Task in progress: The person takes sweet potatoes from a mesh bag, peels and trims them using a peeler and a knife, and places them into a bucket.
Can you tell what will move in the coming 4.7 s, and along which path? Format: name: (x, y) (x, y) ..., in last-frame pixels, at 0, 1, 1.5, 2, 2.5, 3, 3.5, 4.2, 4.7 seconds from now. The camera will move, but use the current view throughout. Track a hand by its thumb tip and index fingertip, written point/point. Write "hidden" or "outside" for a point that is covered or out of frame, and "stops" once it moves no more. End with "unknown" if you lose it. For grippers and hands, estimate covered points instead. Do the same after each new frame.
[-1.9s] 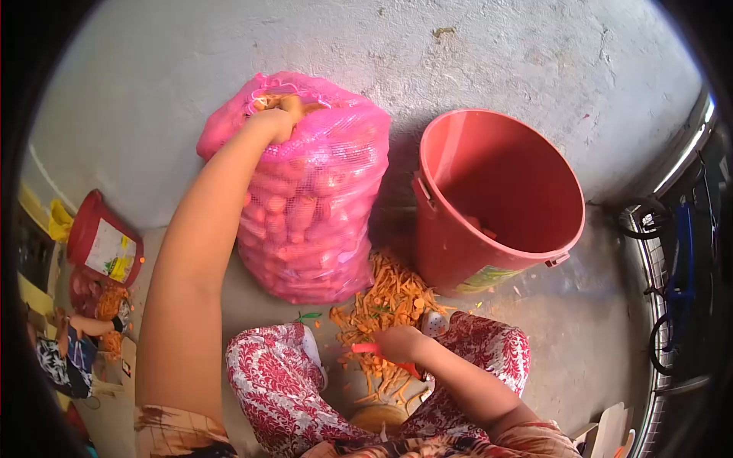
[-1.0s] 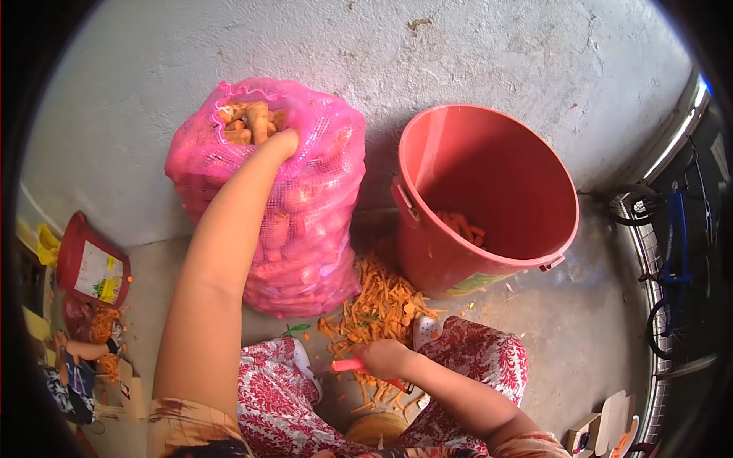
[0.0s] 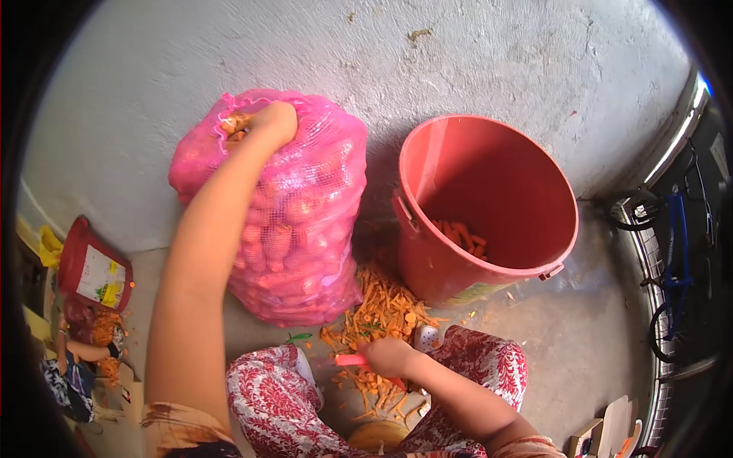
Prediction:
sweet potato: hidden (315, 333) (315, 333) (316, 334) (316, 334) (309, 329) (300, 321) (304, 329) (287, 328)
orange grater-peeler: (395, 381) (373, 316) (331, 330) (339, 337) (376, 323) (367, 340) (369, 379) (367, 371) (370, 354)
red-handled knife: (341, 360) (426, 273) (369, 276) (366, 282) (411, 262) (387, 295) (337, 325) (342, 325) (363, 302)
left hand: (287, 119)/(281, 121) (297, 310)/(313, 314) (322, 316)/(338, 313) (337, 324)/(354, 321) (288, 312)/(308, 309) (322, 324)/(321, 315) (315, 328)/(294, 310) (316, 335)/(300, 316) (297, 332)/(284, 317)
right hand: (371, 364)/(369, 354) (386, 278)/(381, 279) (337, 291)/(334, 290) (342, 300)/(339, 300) (376, 284)/(372, 288) (364, 313)/(349, 318) (356, 351)/(357, 344) (359, 349)/(358, 344) (363, 327)/(361, 325)

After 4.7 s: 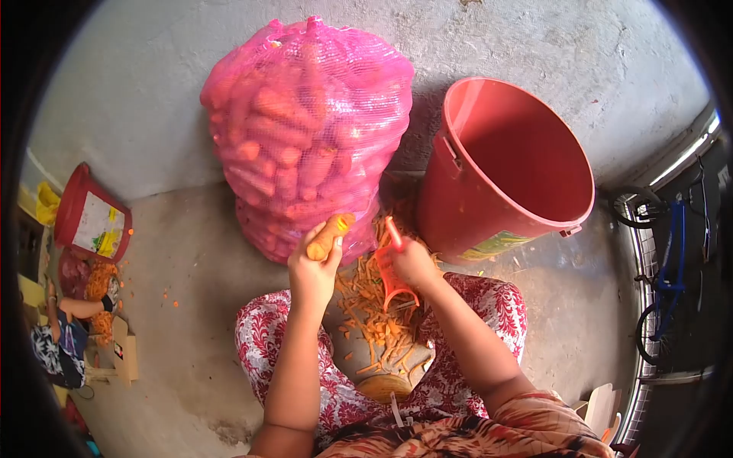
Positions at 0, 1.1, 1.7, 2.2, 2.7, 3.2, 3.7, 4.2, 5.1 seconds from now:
sweet potato: (329, 237) (338, 245) (333, 254) (379, 275) (381, 276) (382, 284) (377, 273) (388, 283) (384, 273)
orange grater-peeler: (393, 278) (392, 288) (393, 253) (384, 244) (434, 210) (386, 252) (404, 237) (443, 208) (422, 218)
red-handled knife: (392, 228) (375, 245) (421, 199) (418, 192) (478, 181) (421, 195) (459, 188) (495, 179) (478, 181)
left hand: (339, 240)/(327, 227) (348, 252)/(339, 232) (313, 233)/(338, 239) (369, 238)/(385, 237) (372, 252)/(394, 267) (367, 245)/(389, 246) (369, 255)/(388, 260) (379, 262)/(399, 272) (372, 252)/(394, 260)
right hand: (390, 251)/(387, 250) (386, 268)/(394, 269) (396, 218)/(392, 222) (392, 205)/(390, 210) (452, 188)/(447, 188) (395, 211)/(395, 215) (422, 199)/(419, 201) (473, 182)/(471, 184) (445, 190)/(443, 192)

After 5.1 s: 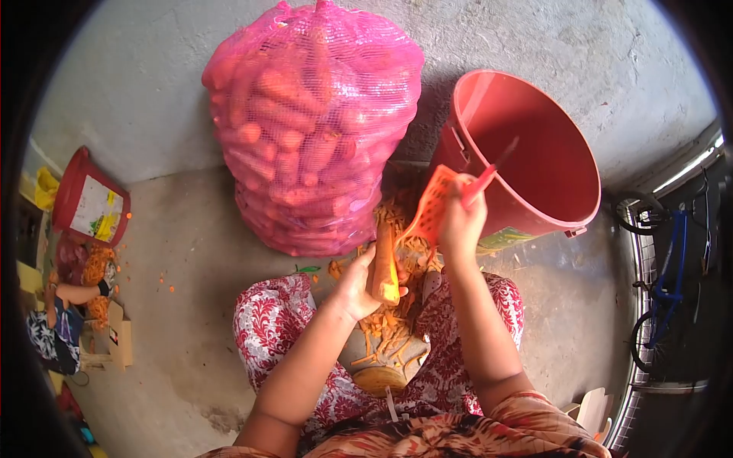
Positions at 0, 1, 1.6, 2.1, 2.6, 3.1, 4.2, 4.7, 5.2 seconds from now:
sweet potato: (386, 264) (381, 266) (381, 267) (384, 283) (381, 267) (390, 281) (391, 277) (386, 292) (385, 271)
orange grater-peeler: (428, 210) (419, 220) (439, 205) (391, 249) (409, 226) (416, 218) (450, 209) (402, 248) (410, 245)
red-handled knife: (488, 174) (476, 182) (492, 172) (427, 196) (463, 179) (461, 178) (511, 177) (447, 203) (465, 198)
left hand: (375, 243)/(397, 251) (372, 247)/(393, 254) (374, 244)/(393, 264) (377, 243)/(399, 242) (369, 241)/(392, 248) (386, 252)/(402, 277) (383, 255)/(407, 260) (386, 255)/(409, 270) (379, 246)/(402, 251)
right hand: (454, 181)/(451, 184) (445, 189)/(443, 192) (463, 181)/(461, 183) (402, 210)/(402, 213) (429, 189)/(425, 193) (437, 191)/(438, 191) (482, 178)/(475, 181) (422, 210)/(422, 211) (429, 208)/(429, 208)

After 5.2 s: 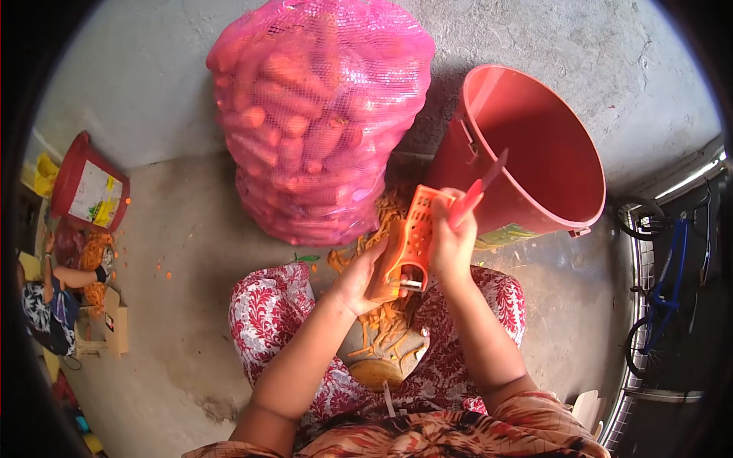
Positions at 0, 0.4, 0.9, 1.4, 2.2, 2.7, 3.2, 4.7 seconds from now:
sweet potato: (388, 263) (391, 283) (388, 266) (385, 274) (382, 278) (383, 269) (386, 282) (387, 284)
orange grater-peeler: (416, 237) (402, 248) (424, 224) (401, 246) (395, 243) (453, 203) (390, 250) (409, 231)
red-handled knife: (475, 191) (449, 199) (488, 183) (447, 200) (444, 194) (508, 169) (424, 195) (455, 192)
left hand: (383, 237)/(407, 243) (386, 240)/(410, 248) (384, 240)/(404, 244) (379, 236)/(401, 239) (375, 232)/(401, 240) (379, 241)/(398, 258) (372, 231)/(397, 236) (384, 245)/(407, 261)
right hand: (437, 200)/(437, 199) (421, 208)/(421, 208) (450, 189)/(448, 190) (415, 207)/(417, 206) (411, 205)/(411, 203) (480, 171)/(473, 173) (405, 210)/(404, 211) (431, 195)/(432, 195)

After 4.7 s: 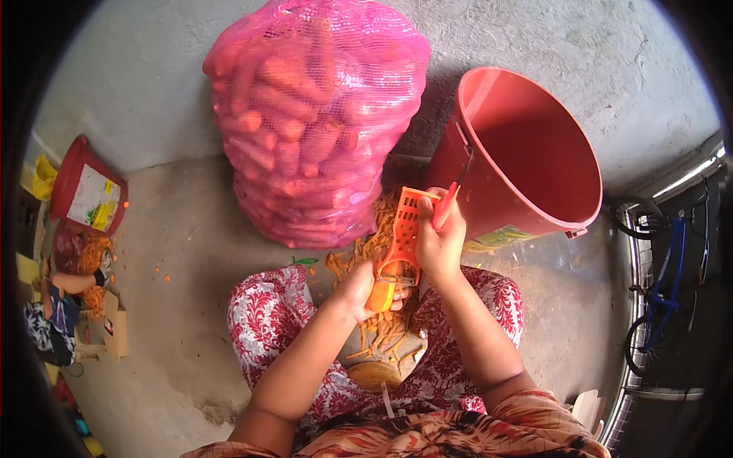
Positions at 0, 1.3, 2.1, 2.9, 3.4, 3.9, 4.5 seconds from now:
sweet potato: (384, 287) (401, 260) (373, 261) (368, 240) (366, 241) (369, 248) (338, 235)
orange grater-peeler: (405, 235) (458, 199) (428, 260) (414, 293) (412, 292) (409, 294) (407, 278)
red-handled knife: (450, 196) (513, 168) (411, 207) (390, 247) (388, 249) (392, 254) (412, 225)
left hand: (381, 248)/(404, 264) (409, 287)/(405, 272) (383, 244)/(380, 232) (377, 246)/(370, 238) (372, 246)/(368, 232) (376, 251)/(369, 242) (321, 211)/(338, 215)
right hand: (427, 199)/(428, 199) (483, 170)/(478, 173) (424, 234)/(420, 228) (405, 269)/(404, 262) (402, 270)/(403, 263) (404, 271)/(403, 263) (396, 247)/(388, 253)

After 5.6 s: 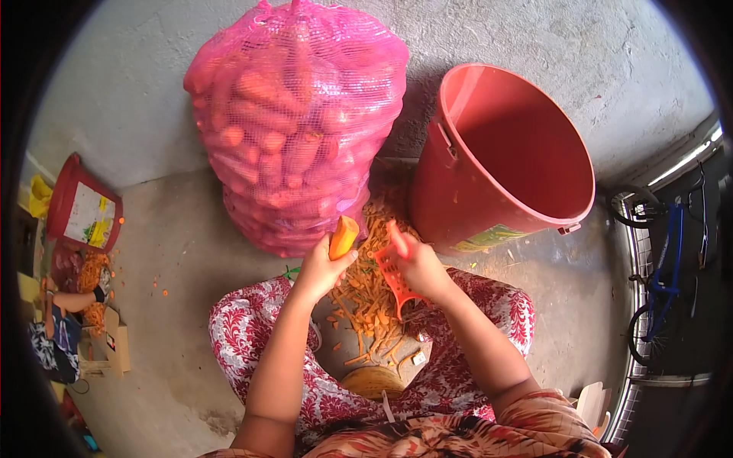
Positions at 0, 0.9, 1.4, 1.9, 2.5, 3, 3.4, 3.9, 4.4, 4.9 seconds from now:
sweet potato: (342, 237) (347, 244) (346, 253) (346, 249) (345, 242) (344, 242) (348, 247) (337, 246) (373, 263) (370, 269)
orange grater-peeler: (395, 281) (392, 296) (394, 297) (392, 291) (384, 294) (385, 295) (391, 297) (388, 286) (416, 227) (397, 235)
red-handled knife: (394, 232) (370, 256) (372, 257) (375, 249) (368, 249) (367, 251) (369, 256) (375, 244) (468, 182) (448, 187)
left hand: (357, 254)/(348, 247) (350, 260)/(341, 246) (343, 267)/(340, 250) (348, 262)/(339, 249) (349, 259)/(345, 244) (351, 259)/(344, 245) (348, 266)/(346, 247) (349, 271)/(349, 254) (386, 284)/(383, 273) (377, 283)/(375, 270)
right hand: (391, 256)/(393, 246) (389, 275)/(388, 265) (389, 274)/(391, 266) (390, 270)/(392, 263) (385, 272)/(384, 264) (385, 276)/(382, 265) (383, 275)/(384, 266) (385, 263)/(388, 257) (434, 189)/(427, 194) (416, 198)/(410, 201)

